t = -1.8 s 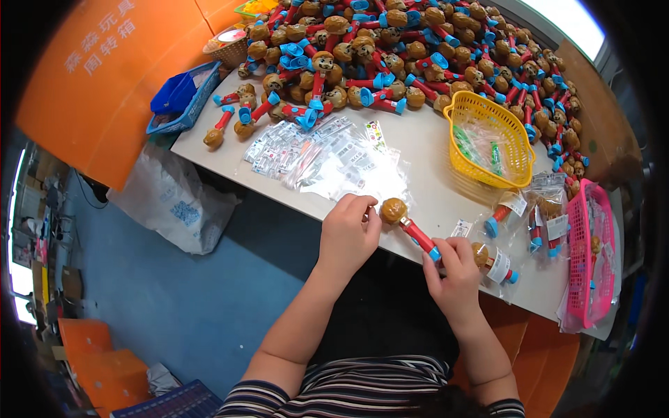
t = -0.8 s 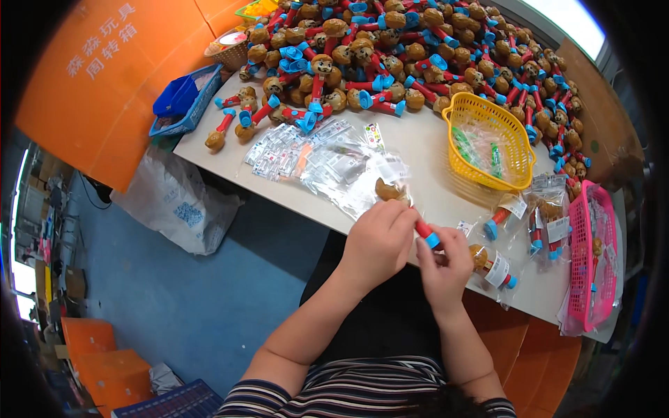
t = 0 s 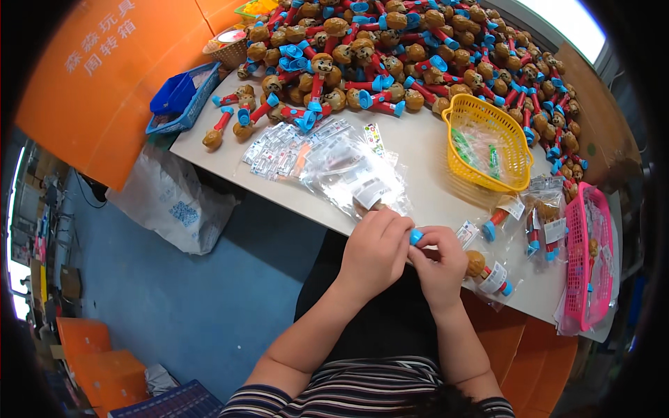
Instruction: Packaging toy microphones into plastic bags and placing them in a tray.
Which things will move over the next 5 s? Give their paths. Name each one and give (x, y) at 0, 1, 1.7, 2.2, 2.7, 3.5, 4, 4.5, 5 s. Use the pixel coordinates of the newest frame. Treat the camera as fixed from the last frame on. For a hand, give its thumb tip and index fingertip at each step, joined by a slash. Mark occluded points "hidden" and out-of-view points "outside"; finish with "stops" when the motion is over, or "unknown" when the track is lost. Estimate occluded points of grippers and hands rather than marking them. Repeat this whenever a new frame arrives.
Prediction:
toy microphone with brown head and red handle: (401, 227) (356, 216) (343, 200) (346, 203) (349, 197) (345, 183) (348, 199) (352, 208) (353, 209)
clear plastic bag with barcode label: (363, 190) (351, 205) (342, 192) (345, 194) (349, 187) (345, 183) (345, 191) (352, 200) (351, 201)
left hand: (406, 234)/(410, 226) (373, 254)/(366, 239) (369, 265)/(370, 258) (378, 258)/(378, 251) (290, 244)/(290, 249) (467, 139)/(465, 132) (354, 255)/(360, 238) (346, 255)/(344, 250) (348, 248)/(345, 249)
right hand: (411, 247)/(423, 240) (385, 256)/(387, 226) (382, 240)/(384, 227) (384, 240)/(384, 231) (390, 229)/(391, 223) (388, 240)/(391, 228) (401, 239)/(389, 225) (394, 245)/(395, 241) (392, 236)/(395, 240)

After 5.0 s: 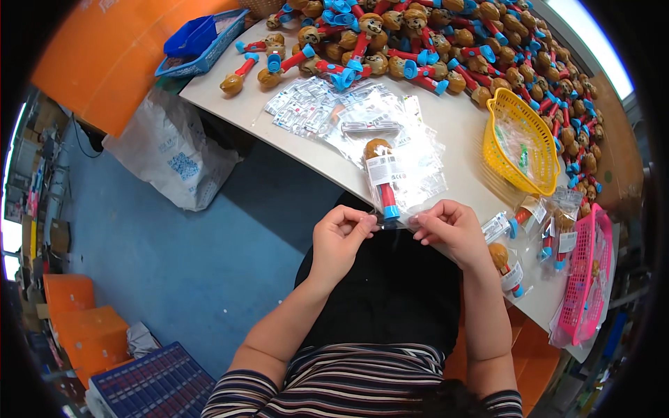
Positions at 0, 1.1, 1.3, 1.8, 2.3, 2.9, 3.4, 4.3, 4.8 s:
toy microphone with brown head and red handle: (385, 180) (549, 256) (544, 245) (556, 243) stops
clear plastic bag with barcode label: (384, 171) (552, 253) (546, 243) (557, 241) stops
clear plastic bag with barcode label: hidden hidden hidden (382, 139) (383, 139) (382, 141) (384, 139) (381, 139) (362, 143)
bagged toy microphone: (507, 271) (507, 269) (522, 261) stops
left hand: (373, 221)/(368, 222) (490, 291)/(510, 243) (506, 276)/(525, 230) (393, 170)/(387, 155) (396, 164)/(393, 158) (400, 186)/(394, 172) (405, 190)/(403, 171) (386, 182)/(393, 172) (394, 189)/(393, 184)
right hand: (422, 216)/(423, 220) (549, 290)/(555, 276) (550, 271)/(557, 261) (494, 240)/(493, 236) (439, 171)/(428, 178) (412, 169)/(409, 174) (407, 166)/(411, 178) (440, 89)/(449, 84) (433, 95)/(426, 106)

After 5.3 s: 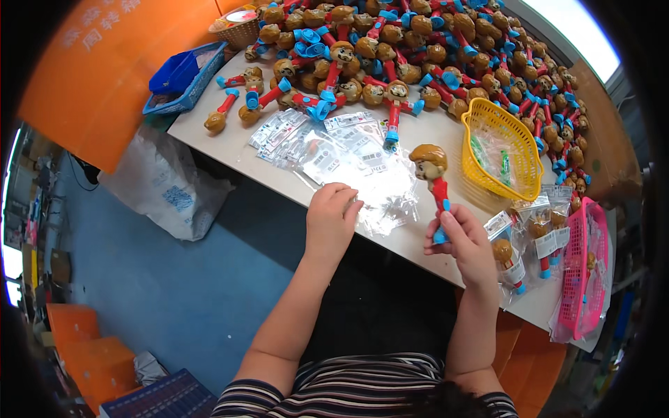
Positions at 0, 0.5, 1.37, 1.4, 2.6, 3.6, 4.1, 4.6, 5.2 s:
toy microphone with brown head and red handle: (438, 190) (424, 163) (413, 198) (420, 200) (422, 231) (408, 235) (412, 233) (418, 236) (416, 224)
clear plastic bag with barcode label: (334, 169) (349, 175) (351, 183) (349, 183) (347, 184) (369, 157) (349, 187) (355, 178) (357, 182)
left hand: (361, 206)/(356, 192) (363, 206)/(361, 201) (368, 217)/(366, 212) (369, 217)/(367, 212) (388, 209)/(381, 206) (399, 209)/(393, 207) (396, 211)/(389, 207) (382, 205)/(378, 201) (397, 217)/(393, 212)
right hand: (446, 212)/(435, 217) (396, 184)/(398, 186) (409, 221)/(424, 220) (414, 222)/(430, 221) (426, 252)/(438, 239) (420, 250)/(427, 236) (418, 249)/(428, 233) (428, 257)/(437, 244) (422, 246)/(431, 235)

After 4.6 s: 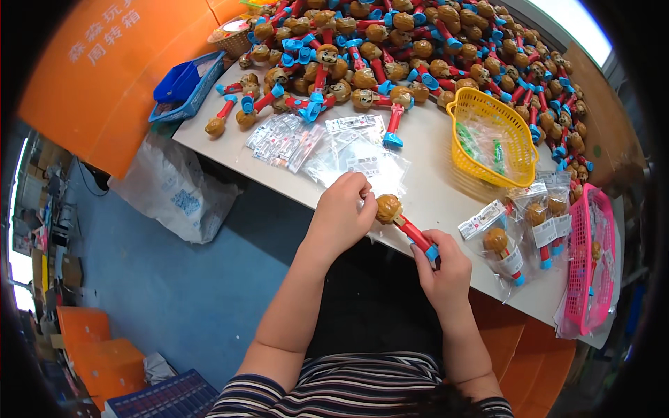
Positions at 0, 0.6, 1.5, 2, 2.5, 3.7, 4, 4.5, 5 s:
toy microphone with brown head and red handle: (407, 227) (406, 216) (399, 220) (387, 206) (386, 196) (396, 181) (377, 186) stops
clear plastic bag with barcode label: (343, 172) (344, 176) (345, 184) (361, 183) (383, 191) (393, 182) (377, 184) stops
left hand: (371, 197)/(367, 194) (384, 208)/(380, 203) (393, 212)/(389, 207) (406, 221)/(403, 215) (411, 238)/(408, 231) (388, 239)/(388, 231) (367, 237)/(368, 231) (403, 253)/(403, 241) (403, 247)/(403, 240)
right hand: (418, 248)/(426, 233) (413, 237)/(422, 226) (411, 240)/(413, 216) (407, 246)/(409, 221) (418, 234)/(432, 216) (394, 224)/(412, 203) (411, 232)/(418, 214) (416, 233)/(409, 233) (412, 234)/(401, 229)

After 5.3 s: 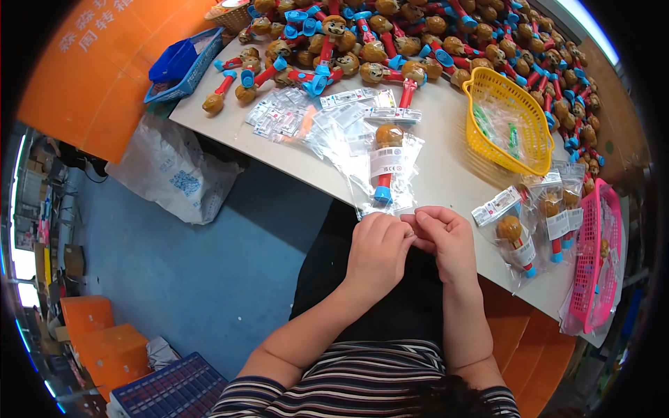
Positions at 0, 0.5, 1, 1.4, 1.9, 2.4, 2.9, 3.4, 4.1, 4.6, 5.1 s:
toy microphone with brown head and red handle: (386, 163) (386, 165) (384, 163) (383, 164) (386, 164) (388, 163) (388, 161) (390, 163) (385, 162) (390, 166) (405, 184)
clear plastic bag with barcode label: (387, 161) (387, 163) (385, 161) (384, 162) (387, 162) (388, 161) (389, 159) (392, 160) (386, 160) (391, 163) (406, 182)
left hand: (409, 238)/(407, 232) (409, 234)/(406, 226) (402, 232)/(400, 227) (402, 233)/(397, 220) (402, 230)/(400, 225) (399, 231)/(395, 227) (402, 229)/(400, 222) (338, 223)/(339, 225) (359, 233)/(362, 201) (377, 232)/(375, 212) (411, 250)/(410, 232)
right hand: (424, 211)/(415, 209) (417, 218)/(411, 220) (428, 211)/(421, 215) (409, 215)/(407, 214) (415, 210)/(410, 216) (415, 210)/(408, 215) (413, 211)/(406, 216) (417, 208)/(410, 214) (432, 213)/(419, 194) (420, 221)/(414, 214) (443, 235)/(440, 229)

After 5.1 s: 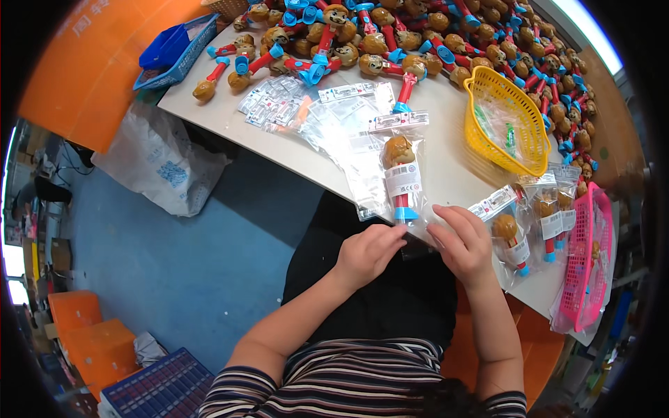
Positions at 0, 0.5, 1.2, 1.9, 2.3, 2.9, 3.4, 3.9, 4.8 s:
toy microphone with brown head and red handle: (401, 179) (409, 176) (414, 192) (408, 198) (405, 198) (405, 198) (405, 249) (404, 235) (409, 240)
clear plastic bag with barcode label: (402, 178) (410, 173) (419, 192) (412, 199) (409, 200) (408, 200) (409, 248) (409, 235) (410, 240)
left hand: (405, 246)/(406, 228) (410, 237)/(408, 233) (377, 250)/(387, 238) (381, 248)/(383, 243) (381, 243)/(374, 242) (382, 242)/(374, 224) (399, 227)/(405, 225) (404, 229)/(393, 193) (365, 226)/(395, 187)
right hand: (438, 232)/(437, 226) (440, 222)/(443, 216) (428, 257)/(432, 247) (433, 254)/(438, 251) (430, 250)/(435, 254) (429, 244)/(427, 245) (439, 278)/(447, 277) (423, 269)/(441, 230) (424, 282)/(424, 250)

